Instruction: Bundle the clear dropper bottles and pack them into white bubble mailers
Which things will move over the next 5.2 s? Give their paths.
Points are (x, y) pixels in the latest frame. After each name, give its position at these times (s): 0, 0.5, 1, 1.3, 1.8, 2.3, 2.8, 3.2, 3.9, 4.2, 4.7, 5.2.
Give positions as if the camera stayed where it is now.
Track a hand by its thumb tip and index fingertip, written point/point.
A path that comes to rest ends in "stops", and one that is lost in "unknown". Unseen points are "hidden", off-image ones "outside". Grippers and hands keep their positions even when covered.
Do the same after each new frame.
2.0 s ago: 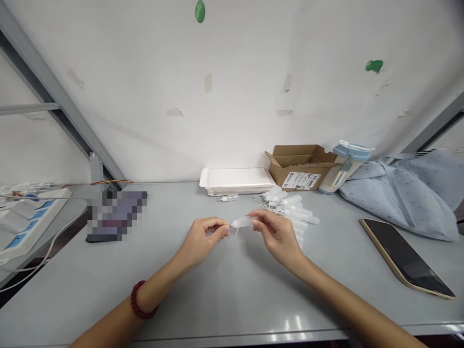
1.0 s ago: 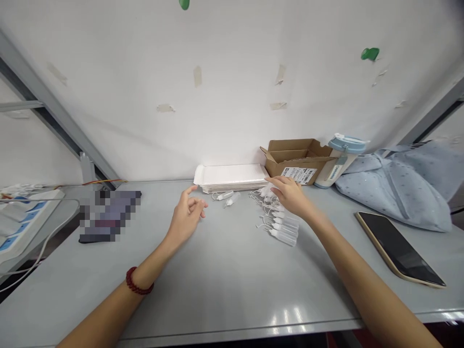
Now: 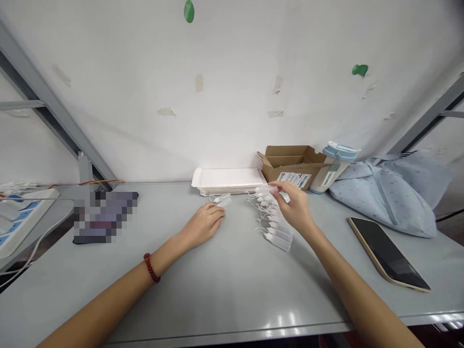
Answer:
clear dropper bottle with white cap: (266, 189) (236, 209) (233, 213) (232, 213) (234, 218) (232, 223) (232, 218) stops
left hand: (221, 218)/(228, 216) (216, 219)/(224, 214) (220, 218)/(223, 224) (220, 218)/(224, 225) (221, 223)/(226, 228) (222, 228)/(226, 235) (219, 212)/(224, 225) (222, 219)/(222, 228) (222, 219)/(220, 231) (221, 218)/(222, 230) (221, 219)/(219, 229) (219, 217)/(217, 225)
right hand: (273, 190)/(268, 187) (250, 208)/(247, 202) (246, 211)/(244, 206) (245, 212)/(243, 207) (247, 215)/(241, 213) (246, 220)/(239, 219) (244, 218)/(239, 214) (243, 217)/(240, 212) (243, 219)/(239, 213) (244, 218)/(240, 213) (243, 221)/(238, 216) (250, 211)/(246, 208)

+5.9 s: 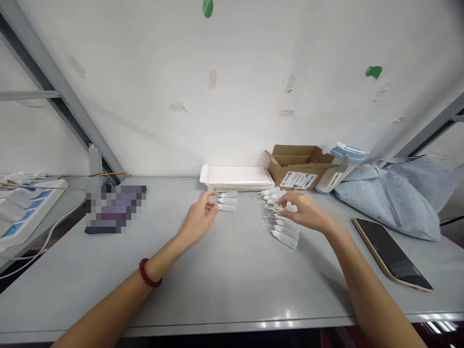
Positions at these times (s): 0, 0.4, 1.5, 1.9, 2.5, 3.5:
clear dropper bottle with white cap: (287, 207) (288, 207) (250, 223) stops
left hand: (216, 206)/(218, 196) (222, 218)/(230, 218) (234, 214)/(239, 214) (231, 215)/(237, 216) (237, 219)/(238, 224) (235, 218)/(234, 227)
right hand: (279, 211)/(279, 209) (286, 208)/(283, 208) (247, 224)/(241, 222) (244, 225)/(237, 224) stops

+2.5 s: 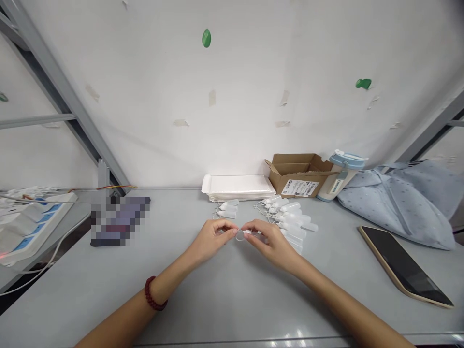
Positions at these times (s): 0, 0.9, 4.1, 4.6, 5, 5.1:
clear dropper bottle with white cap: (249, 233) (249, 234) (243, 231) stops
left hand: (238, 230)/(240, 235) (237, 229)/(236, 237) (226, 226)/(224, 234) stops

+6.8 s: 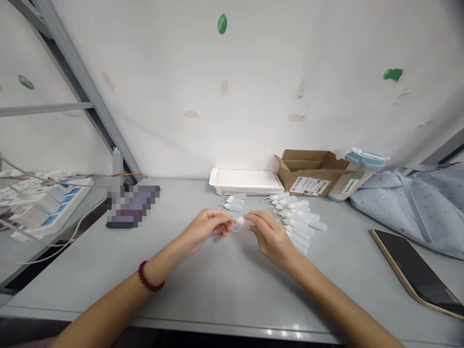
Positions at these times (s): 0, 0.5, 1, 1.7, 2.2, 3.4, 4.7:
clear dropper bottle with white cap: (245, 222) (243, 225) (241, 230) (238, 220) (236, 214) stops
clear dropper bottle with white cap: hidden hidden hidden hidden hidden (291, 197) (253, 216)
left hand: (233, 219)/(233, 229) (233, 219)/(231, 230) (234, 227)/(231, 234) (228, 219)/(225, 225) (224, 215)/(224, 219) (234, 229)/(239, 221) (238, 219)/(239, 226)
right hand: (253, 226)/(244, 221) (251, 227)/(242, 220) (249, 233)/(239, 225) (280, 202)/(277, 199) (306, 202)/(299, 199) (296, 198)/(291, 196) (263, 213)/(259, 212)

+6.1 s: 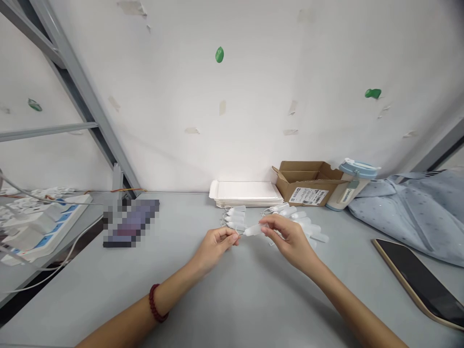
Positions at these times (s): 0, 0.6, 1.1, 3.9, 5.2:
clear dropper bottle with white cap: (254, 230) (250, 235) (245, 233) (239, 231) (239, 231)
left hand: (239, 235)/(238, 244) (239, 237)/(239, 247) (232, 229)/(233, 234) (223, 232)/(224, 235) (233, 236)/(237, 223)
right hand: (264, 227)/(259, 227) (260, 231)/(254, 231) (254, 237)/(249, 233) unknown

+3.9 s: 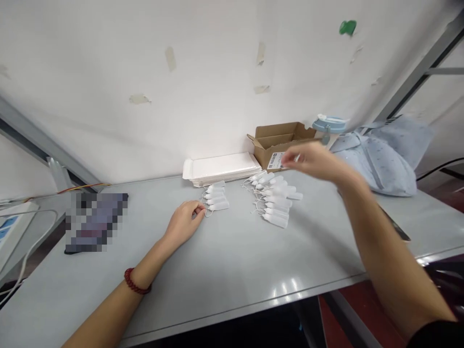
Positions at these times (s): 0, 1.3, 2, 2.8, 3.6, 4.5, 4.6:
clear dropper bottle with white cap: hidden (240, 199) (244, 203) (236, 212) (236, 210) (233, 217) (232, 216)
left hand: (204, 210)/(206, 213) (212, 212)/(215, 199) (218, 213)/(222, 226) (219, 213)/(227, 222) (219, 212)/(226, 223) stops

